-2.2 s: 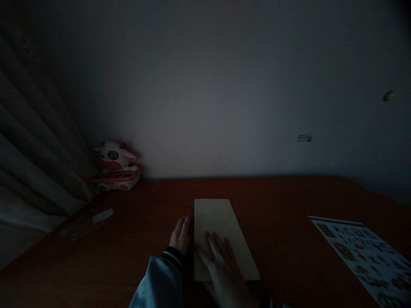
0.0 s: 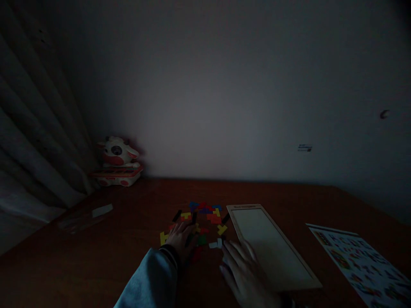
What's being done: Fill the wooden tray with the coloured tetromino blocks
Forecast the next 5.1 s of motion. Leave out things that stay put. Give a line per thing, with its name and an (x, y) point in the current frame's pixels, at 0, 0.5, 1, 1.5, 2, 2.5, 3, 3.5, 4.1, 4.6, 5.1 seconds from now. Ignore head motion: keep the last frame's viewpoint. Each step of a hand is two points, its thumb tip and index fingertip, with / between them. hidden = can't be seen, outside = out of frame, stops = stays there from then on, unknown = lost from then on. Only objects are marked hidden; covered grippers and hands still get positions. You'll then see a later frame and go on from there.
green block: hidden hidden hidden hidden hidden (209, 244) (223, 243) (230, 244) (233, 274) (235, 277) (235, 277)
green block: hidden hidden hidden hidden hidden hidden (187, 238) (186, 238) (207, 248) (232, 261) (238, 258)
left hand: (195, 236)/(196, 226) (197, 242)/(194, 225) (195, 235)/(198, 227) (200, 246)/(206, 233) (198, 238)/(203, 229) (209, 253)/(209, 237) (196, 239)/(194, 231) (189, 238)/(191, 228) (214, 257)/(216, 244) (232, 270)/(234, 250) (240, 299)/(241, 283)
right hand: (223, 270)/(219, 250) (209, 236)/(208, 224) (236, 244)/(229, 231) (230, 255)/(220, 240) (225, 257)/(222, 255) (224, 259)/(216, 238) (232, 245)/(227, 245) (234, 241)/(233, 249) (238, 285)/(233, 280) (232, 257)/(228, 249) (240, 254)/(238, 254)

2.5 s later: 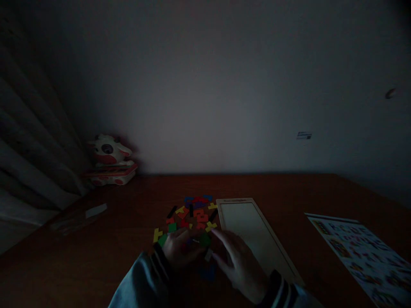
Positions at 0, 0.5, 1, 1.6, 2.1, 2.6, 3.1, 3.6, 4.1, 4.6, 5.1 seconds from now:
green block: (203, 240) (217, 237) (225, 238) (228, 269) (229, 272) stops
green block: hidden (181, 235) (181, 234) (201, 244) (225, 256) (233, 252) (227, 256) stops
left hand: (202, 249)/(202, 233) (189, 235)/(187, 227) (183, 234)/(185, 224) (206, 253)/(209, 239) (224, 266)/(226, 245) (232, 295)/(234, 278) (230, 288)/(227, 282) (203, 251)/(207, 235) (194, 242)/(203, 230) (192, 239)/(199, 229) (192, 236)/(196, 227)
right hand: (217, 254)/(209, 234) (225, 240)/(220, 240) (228, 236)/(227, 243) (232, 281)/(227, 276) (225, 252)/(221, 245) (234, 248)/(232, 248) (229, 254)/(225, 249) (227, 250)/(226, 245) (226, 252)/(222, 245) (220, 236)/(214, 234) (201, 219)/(195, 212)

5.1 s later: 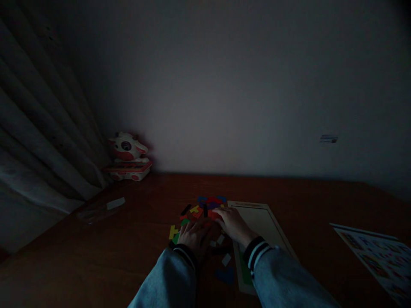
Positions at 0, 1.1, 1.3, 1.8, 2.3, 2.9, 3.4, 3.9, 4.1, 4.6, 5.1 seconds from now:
orange block: (214, 215) (256, 231) (262, 235) (276, 249) (285, 256) (281, 257) (279, 262) (283, 271) stops
orange block: hidden hidden hidden (279, 257) (288, 269) (290, 273) (286, 276) (284, 283) stops
orange U-shaped block: hidden hidden hidden (216, 231) (216, 231) (216, 231) (216, 231) (216, 231) (216, 231) (213, 233) (235, 247)
left hand: (209, 236)/(211, 228) (210, 233)/(214, 230) (229, 236)/(233, 235) (253, 258)/(250, 247) (264, 271)/(261, 255) (263, 287)/(267, 280) (261, 285)/(265, 280) (245, 261)/(248, 258) (220, 234)/(221, 228) (216, 236)/(214, 227) (236, 251)/(233, 242)
right hand: (217, 220)/(211, 212) (254, 237)/(250, 225) (258, 240)/(254, 228) (265, 247)/(262, 241) (270, 255)/(267, 247) (270, 268)/(263, 252) (267, 271)/(262, 260) (260, 263)/(258, 255) (259, 258)/(258, 255) (258, 254)/(258, 257) (254, 260)/(249, 251)

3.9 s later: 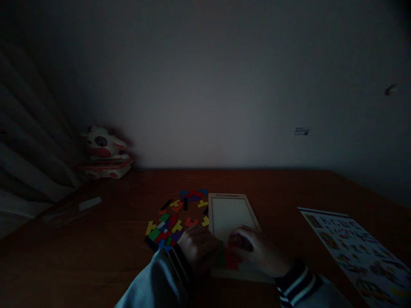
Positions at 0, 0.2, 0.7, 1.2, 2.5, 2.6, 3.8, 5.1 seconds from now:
orange U-shaped block: (191, 222) (191, 222) (191, 225) (207, 237) (233, 225) (234, 223) (227, 230) (237, 248)
orange U-shaped block: (178, 206) (178, 206) (178, 206) (178, 206) (180, 210) (183, 210) (217, 234) (218, 237)
left hand: (217, 248)/(220, 246) (196, 226)/(198, 220) (193, 228)/(192, 219) (208, 240)/(206, 231) (178, 213)/(179, 209) (180, 214)/(182, 209) (210, 242)/(214, 242) (211, 242)/(214, 241)
right hand: (230, 249)/(230, 242) (230, 244)/(230, 241) (229, 241)/(230, 244) (225, 246)/(221, 239) (235, 227)/(237, 230) (236, 225)/(237, 228) (233, 233)/(224, 235) (236, 248)/(234, 244)

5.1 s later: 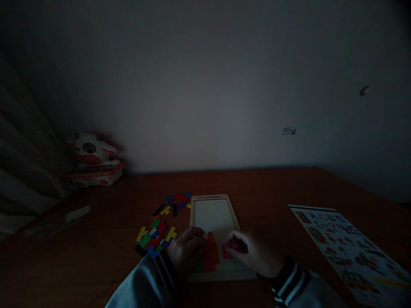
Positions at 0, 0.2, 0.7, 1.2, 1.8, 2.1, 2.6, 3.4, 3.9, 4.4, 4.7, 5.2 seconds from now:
orange U-shaped block: (229, 250) (228, 255) (228, 244) (228, 236) (220, 239) (224, 236) (224, 237) (226, 236) (232, 232) (234, 256) (231, 257) (230, 260)
orange U-shaped block: (209, 240) (210, 241) (210, 241) (211, 241) (212, 247) (212, 247) (214, 250) (222, 254) stops
left hand: (202, 245)/(206, 244) (204, 246)/(207, 245) (204, 248)/(207, 246) (205, 249)/(208, 245) (205, 255)/(212, 250) (207, 251)/(211, 246) (211, 270)/(219, 262) (221, 305)/(231, 263) (221, 296)/(228, 258) (221, 293)/(227, 258) (220, 292)/(225, 260) (214, 269)/(222, 257)
right hand: (228, 250)/(226, 246) (227, 255)/(226, 252) (226, 247)/(222, 240) (230, 238)/(224, 234) (222, 255)/(212, 239) (225, 246)/(221, 244) (228, 255)/(221, 252) (228, 241)/(221, 234) (234, 234)/(226, 227) (229, 251)/(230, 247) (228, 251)/(229, 248) (229, 255)/(223, 240)

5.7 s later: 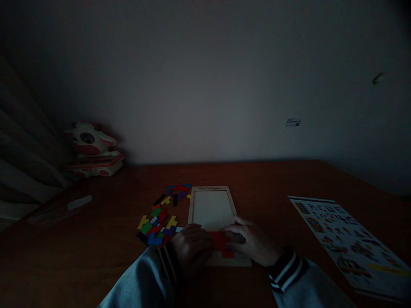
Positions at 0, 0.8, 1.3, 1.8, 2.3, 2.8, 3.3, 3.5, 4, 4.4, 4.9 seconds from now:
small white block: (180, 229) (182, 229) (183, 229) (204, 232) (219, 247) (223, 252) (222, 253) hidden hidden hidden (223, 254)
left hand: (210, 250)/(217, 248) (185, 225)/(192, 222) (182, 229)/(186, 226) (201, 239)/(203, 231) (213, 257)/(213, 242) (213, 261)/(215, 246) (212, 258)/(215, 247) (211, 256)/(215, 245) (208, 249)/(212, 243) (208, 248)/(212, 245) (206, 243)/(209, 239)
right hand: (225, 246)/(220, 233) (228, 228)/(223, 222) (228, 228)/(224, 223) (222, 239)/(218, 234) (224, 244)/(223, 246) (231, 248)/(229, 248) (230, 251)/(227, 248) (228, 246)/(223, 242) (221, 250)/(220, 234) (220, 250)/(221, 235) (222, 240)/(222, 233)

